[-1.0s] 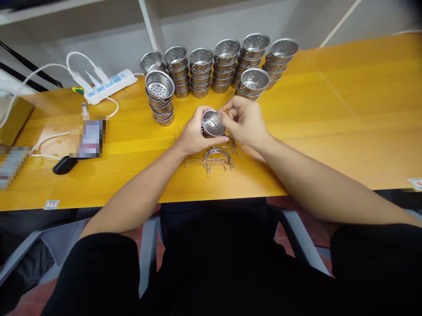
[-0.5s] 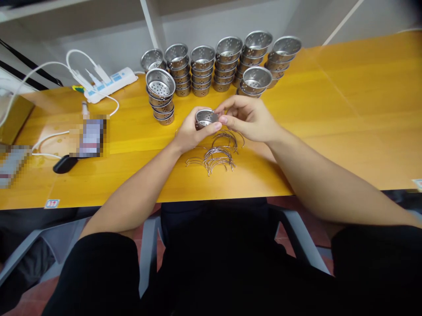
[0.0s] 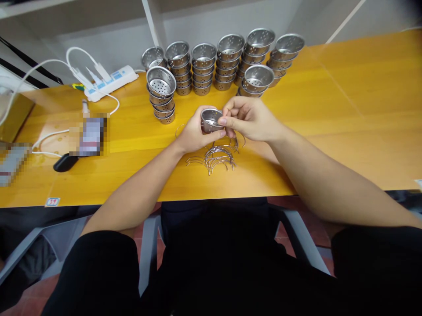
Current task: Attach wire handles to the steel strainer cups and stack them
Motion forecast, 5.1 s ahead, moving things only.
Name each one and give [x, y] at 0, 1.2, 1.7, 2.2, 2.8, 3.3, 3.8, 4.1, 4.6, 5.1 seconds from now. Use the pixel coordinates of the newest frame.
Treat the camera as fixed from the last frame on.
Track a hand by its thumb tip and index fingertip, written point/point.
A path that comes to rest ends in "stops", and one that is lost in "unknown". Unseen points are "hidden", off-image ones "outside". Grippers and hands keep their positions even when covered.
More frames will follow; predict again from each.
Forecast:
perforated steel strainer cup: [211, 121] [207, 116] [209, 117] [203, 114] [200, 110] [194, 105] stops
perforated steel strainer cup: [258, 79] [258, 79] [258, 79] [258, 79] [258, 79] [258, 79] [258, 80] [256, 80] [255, 78] [216, 109]
curved wire handle: [213, 124] [208, 124] [209, 127] [203, 120] hidden hidden hidden hidden hidden hidden
left hand: [225, 136]/[215, 112] [222, 126]/[211, 100] [224, 133]/[213, 105] [213, 123]/[199, 104] [203, 121]/[196, 99] [213, 128]/[219, 125] [209, 128]/[214, 123] [208, 126]/[214, 122] [208, 126]/[214, 122] [218, 127]/[213, 95]
right hand: [219, 128]/[223, 122] [216, 126]/[210, 123] [215, 125]/[207, 124] [215, 128]/[211, 105] [212, 132]/[209, 121] [246, 85]/[246, 58] [239, 98]/[247, 70] [243, 93]/[239, 75] [242, 91]/[255, 61] [213, 127]/[217, 84]

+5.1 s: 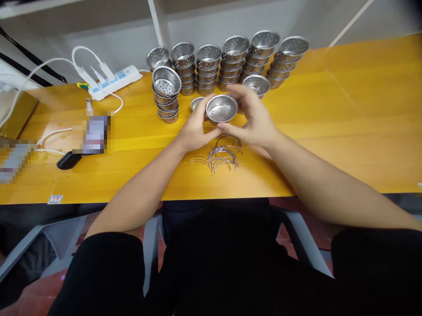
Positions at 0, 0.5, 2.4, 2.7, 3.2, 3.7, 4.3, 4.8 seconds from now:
perforated steel strainer cup: [221, 110] [207, 109] [209, 111] [208, 115] [212, 118] [215, 119] stops
curved wire handle: hidden hidden [232, 101] [223, 106] [220, 110] [220, 116] [216, 124] [216, 123]
left hand: [221, 127]/[217, 95] [213, 120]/[206, 92] [216, 123]/[207, 93] [219, 131]/[209, 102] [222, 138]/[214, 103] [229, 139]/[218, 106] [228, 139]/[221, 114] [230, 135]/[221, 114]
right hand: [217, 128]/[222, 85] [220, 153]/[221, 148] [230, 108]/[230, 108] [225, 111]/[223, 111] [218, 114]/[219, 115] [216, 115]/[219, 110] [221, 129]/[227, 122] [219, 130]/[227, 122]

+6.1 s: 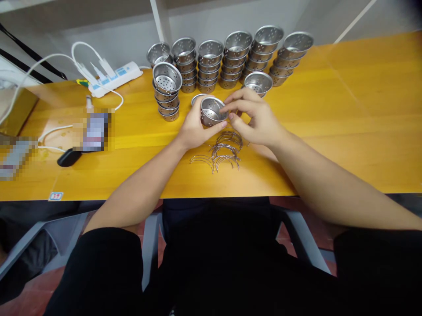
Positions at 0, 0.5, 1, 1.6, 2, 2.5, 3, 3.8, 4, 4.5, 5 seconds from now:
perforated steel strainer cup: [197, 100] [197, 100] [201, 104] [204, 107] [207, 117] [210, 122] [205, 115] [205, 105] stops
perforated steel strainer cup: [213, 112] [217, 113] [213, 107] [227, 89] [218, 105] [214, 111] [207, 103] [205, 91] stops
perforated steel strainer cup: [258, 83] [258, 83] [258, 83] [258, 83] [258, 83] [258, 83] [258, 83] [258, 83] [258, 83] [255, 85] [245, 87]
left hand: [224, 124]/[214, 98] [225, 127]/[218, 99] [220, 121]/[209, 90] [206, 125]/[203, 111] [213, 124]/[207, 99] [216, 124]/[210, 95] [205, 119]/[201, 93] [210, 118]/[208, 120] [208, 120]/[210, 120] [209, 121]/[212, 122] [218, 123]/[216, 98]
right hand: [219, 122]/[220, 117] [221, 129]/[208, 118] [221, 125]/[218, 112] [230, 106]/[230, 98] [222, 116]/[222, 107] [217, 124]/[218, 113] [217, 128]/[214, 108] [215, 130]/[213, 117] [237, 98]/[233, 83] [241, 101]/[255, 73] [235, 104]/[246, 66]

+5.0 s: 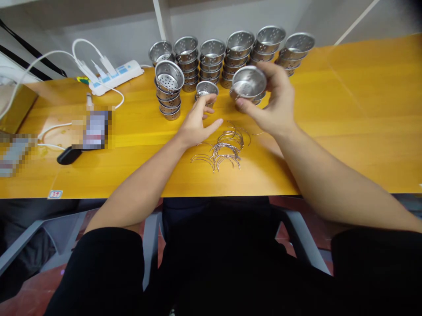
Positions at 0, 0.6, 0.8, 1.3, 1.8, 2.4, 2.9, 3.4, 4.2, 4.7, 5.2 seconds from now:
perforated steel strainer cup: [249, 85] [209, 103] [210, 103] [210, 105] [209, 104] [218, 121] [219, 124] [221, 128] [215, 112] [216, 110] [212, 113]
curved wire handle: hidden hidden hidden [222, 140] [229, 127] [233, 102] [228, 110] [226, 114] [239, 95] stops
left hand: [218, 122]/[217, 97] [213, 115]/[204, 84] [216, 117]/[209, 86] [215, 119]/[209, 89] [220, 117]/[210, 88] [229, 137]/[223, 103] [228, 144]/[225, 117] [223, 146]/[228, 119] [222, 131]/[214, 97] [222, 123]/[215, 94] [223, 128]/[214, 97]
right hand: [237, 103]/[248, 66] [224, 141]/[225, 137] [222, 147]/[223, 147] [224, 141]/[225, 142] [226, 125]/[229, 125] [237, 99]/[228, 99] [227, 113]/[226, 114] [224, 118]/[224, 120] [232, 99]/[239, 103] [239, 97]/[240, 99] [242, 97]/[240, 99]

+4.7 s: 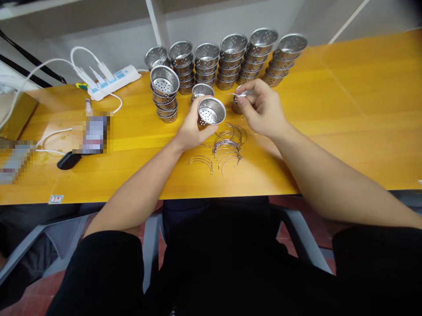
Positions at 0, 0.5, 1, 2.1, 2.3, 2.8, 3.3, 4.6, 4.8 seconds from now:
perforated steel strainer cup: [211, 112] [208, 115] [211, 115] [217, 121] [218, 122] [212, 119] [214, 121] [210, 115] [212, 114]
curved wire handle: [233, 96] [232, 97] [229, 102] [222, 114] [222, 116] [213, 122] [215, 124] [210, 123] [212, 124]
left hand: [219, 124]/[211, 96] [221, 130]/[211, 99] [218, 129]/[211, 102] [229, 140]/[219, 106] [232, 139]/[220, 110] [230, 130]/[218, 114] [225, 133]/[218, 114] [224, 123]/[211, 102] [225, 125]/[213, 100]
right hand: [234, 99]/[235, 101] [237, 100]/[235, 101] [230, 105]/[231, 107] [216, 113]/[220, 111] [215, 114]/[221, 115] [222, 118]/[219, 119] [222, 129]/[225, 123] [218, 130]/[213, 122] [216, 132]/[210, 123]

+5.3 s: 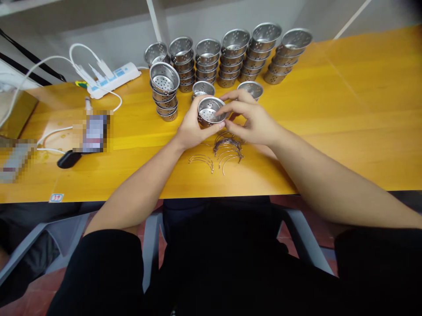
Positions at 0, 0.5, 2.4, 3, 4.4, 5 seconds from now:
perforated steel strainer cup: [201, 104] [201, 104] [204, 113] [205, 110] [200, 110] [200, 110]
perforated steel strainer cup: [203, 89] [203, 89] [204, 105] [206, 103] [200, 103] [200, 103]
perforated steel strainer cup: [211, 111] [229, 85] [206, 93] [206, 90] [201, 91] [201, 91]
left hand: [223, 126]/[213, 100] [213, 118]/[201, 89] [207, 116]/[195, 95] [202, 108]/[194, 99] [217, 126]/[205, 132] [218, 125]/[205, 132]
right hand: [215, 129]/[215, 119] [232, 102]/[232, 95] [219, 115]/[219, 89] [224, 109]/[222, 93] unknown

